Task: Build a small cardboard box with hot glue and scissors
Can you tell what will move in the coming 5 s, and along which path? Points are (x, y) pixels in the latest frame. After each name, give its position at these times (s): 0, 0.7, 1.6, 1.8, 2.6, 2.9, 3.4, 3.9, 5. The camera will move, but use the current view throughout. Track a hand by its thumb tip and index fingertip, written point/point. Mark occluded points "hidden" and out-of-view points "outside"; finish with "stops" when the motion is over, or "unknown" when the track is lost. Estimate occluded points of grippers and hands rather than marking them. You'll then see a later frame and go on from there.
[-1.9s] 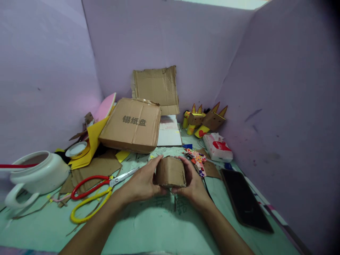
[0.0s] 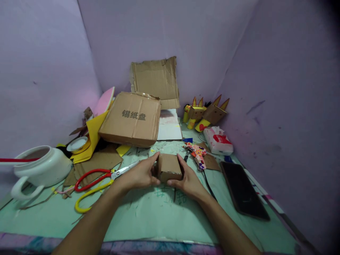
small brown cardboard box: (169, 168) (178, 162) (174, 167) (170, 170) (164, 155) (163, 154) (157, 150) (144, 142) (171, 166)
left hand: (159, 184)/(160, 152) (161, 157)/(159, 144) (165, 169)/(163, 155) (167, 189)/(168, 159) (167, 171)/(159, 146) (163, 164)/(163, 147) (155, 154)/(158, 144) (140, 146)/(143, 135) (168, 181)/(165, 146)
right hand: (166, 183)/(176, 153) (188, 159)/(180, 152) (173, 169)/(180, 153) (164, 186)/(176, 153) (202, 158)/(200, 144) (212, 154)/(203, 148) (167, 153)/(175, 141) outside/(132, 242) (168, 180)/(178, 151)

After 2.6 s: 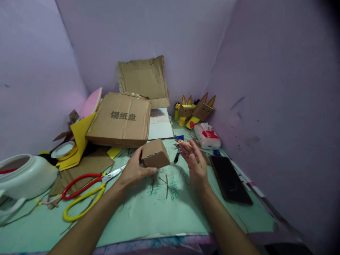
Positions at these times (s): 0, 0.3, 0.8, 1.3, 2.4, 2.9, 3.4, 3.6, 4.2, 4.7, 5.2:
small brown cardboard box: (155, 154) (154, 154) (149, 149) (134, 142) (162, 164) (163, 167) (159, 165) stops
left hand: (159, 170)/(151, 146) (153, 163)/(154, 147) (146, 154)/(149, 144) (130, 147)/(132, 136) (159, 179)/(156, 146) (162, 182)/(159, 154) (158, 180)/(154, 151) (158, 180)/(157, 153) (158, 182)/(155, 151) (158, 182)/(155, 153) (158, 179)/(156, 156)
right hand: (191, 154)/(190, 141) (200, 149)/(192, 145) (157, 152)/(166, 140) outside/(125, 243) (159, 178)/(169, 150) (159, 177)/(171, 146) (159, 175)/(165, 150) (159, 173)/(165, 150) (159, 179)/(168, 150) (159, 180)/(166, 151) (160, 181)/(164, 154)

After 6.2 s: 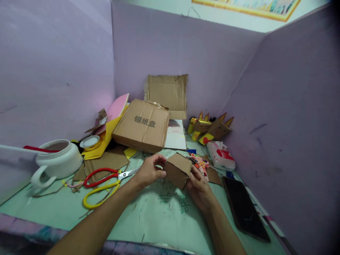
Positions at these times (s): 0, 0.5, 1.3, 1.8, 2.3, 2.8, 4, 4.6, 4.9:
left hand: (168, 176)/(167, 163) (165, 172)/(166, 162) (165, 181)/(174, 166) (172, 162)/(170, 156) (177, 168)/(170, 155) (173, 163)/(171, 154) (169, 159)/(171, 157) (162, 156)/(164, 153) (162, 157)/(163, 154)
right hand: (190, 173)/(185, 162) (184, 177)/(185, 165) (185, 181)/(185, 167) (180, 169)/(182, 160) (178, 168)/(181, 158) (177, 170)/(181, 158) (191, 163)/(179, 157) (212, 167)/(195, 160) (203, 166)/(194, 165)

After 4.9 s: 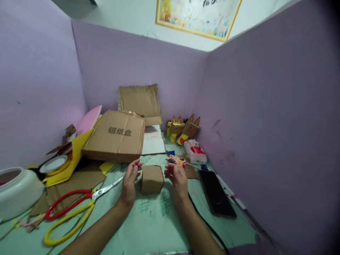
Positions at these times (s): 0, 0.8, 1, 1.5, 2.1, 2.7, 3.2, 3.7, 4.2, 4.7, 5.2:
left hand: (137, 164)/(140, 161) (145, 167)/(145, 163) (147, 170)/(146, 163) (153, 175)/(150, 165) (154, 174)/(149, 167) (155, 176)/(148, 168) (155, 176)/(149, 169) (156, 175)/(148, 167) (153, 173)/(147, 168) (151, 172)/(147, 166) (158, 180)/(148, 158)
right hand: (176, 165)/(169, 166) (163, 171)/(160, 164) (166, 170)/(161, 164) (166, 168)/(159, 163) (165, 172)/(155, 163) (166, 175)/(157, 164) (166, 175)/(158, 164) (167, 173)/(158, 164) (165, 173)/(156, 165) (163, 174)/(156, 164) (166, 171)/(162, 161)

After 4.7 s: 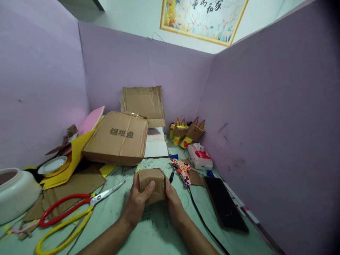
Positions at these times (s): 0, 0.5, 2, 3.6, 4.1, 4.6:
small brown cardboard box: (152, 186) (157, 180) (158, 184) stops
left hand: (154, 178)/(150, 171) (162, 188)/(151, 162) (157, 204)/(154, 170) (155, 195)/(145, 163) unknown
right hand: (167, 180)/(159, 169) (170, 178)/(166, 166) (161, 186)/(165, 169) (160, 188)/(162, 168) stops

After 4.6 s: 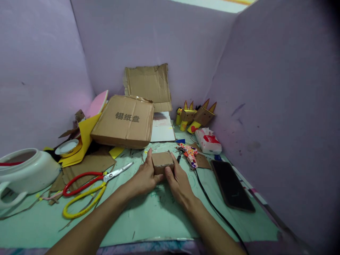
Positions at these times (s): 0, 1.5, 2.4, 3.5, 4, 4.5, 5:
small brown cardboard box: (163, 164) (162, 167) (173, 181) (165, 167) (164, 169) stops
left hand: (167, 175)/(154, 147) (150, 180)/(151, 150) (140, 148)/(147, 150) (161, 180)/(157, 146) (161, 175)/(161, 152) (156, 176)/(162, 155) (156, 170)/(162, 156)
right hand: (165, 167)/(169, 152) (165, 181)/(171, 153) (176, 181)/(177, 164) (171, 158)/(157, 160) (164, 174)/(170, 151) (163, 175)/(170, 152) (162, 172)/(169, 152)

